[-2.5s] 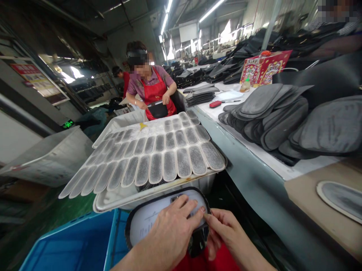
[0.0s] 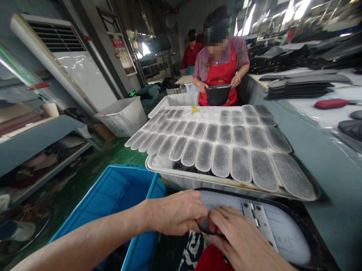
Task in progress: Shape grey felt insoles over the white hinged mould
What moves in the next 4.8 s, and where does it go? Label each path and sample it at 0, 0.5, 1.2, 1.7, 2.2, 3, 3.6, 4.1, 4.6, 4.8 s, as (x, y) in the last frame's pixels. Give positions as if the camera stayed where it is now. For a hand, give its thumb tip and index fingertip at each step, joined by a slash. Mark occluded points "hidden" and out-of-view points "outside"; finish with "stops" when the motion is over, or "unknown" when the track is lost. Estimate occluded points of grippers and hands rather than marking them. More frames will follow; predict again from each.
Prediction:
white hinged mould with dark felt cover: (252, 226) (245, 220) (250, 217) (245, 220) (243, 224) (252, 229) (248, 227) (245, 227) (243, 229) (242, 229)
left hand: (201, 233)/(196, 232) (198, 211)/(189, 237) (209, 209)/(190, 223) (204, 183)/(211, 194) (202, 186)/(211, 204) (196, 190)/(194, 203) (189, 194)/(192, 204) (199, 198)/(202, 192) (194, 195)/(201, 205) (197, 190)/(196, 201)

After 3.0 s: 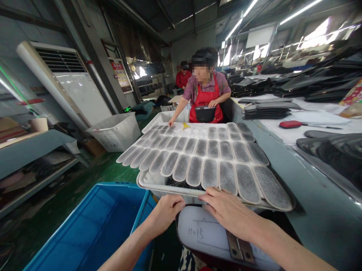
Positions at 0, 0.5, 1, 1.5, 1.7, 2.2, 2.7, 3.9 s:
white hinged mould with dark felt cover: (232, 238) (229, 237) (227, 237) (225, 240) (224, 239) (228, 235) (229, 236) (229, 233)
left hand: (184, 203)/(182, 216) (178, 208)/(180, 218) (187, 211)/(190, 206) (182, 209)/(189, 219) (185, 203)/(185, 216) (183, 204)/(181, 217) (183, 203)/(180, 218) (190, 242)/(187, 253)
right hand: (208, 204)/(206, 207) (202, 201)/(199, 208) (203, 204)/(201, 209) (203, 210)/(206, 213) (205, 205)/(206, 212) (203, 224)/(196, 217) (206, 226)/(193, 217) (204, 247)/(201, 253)

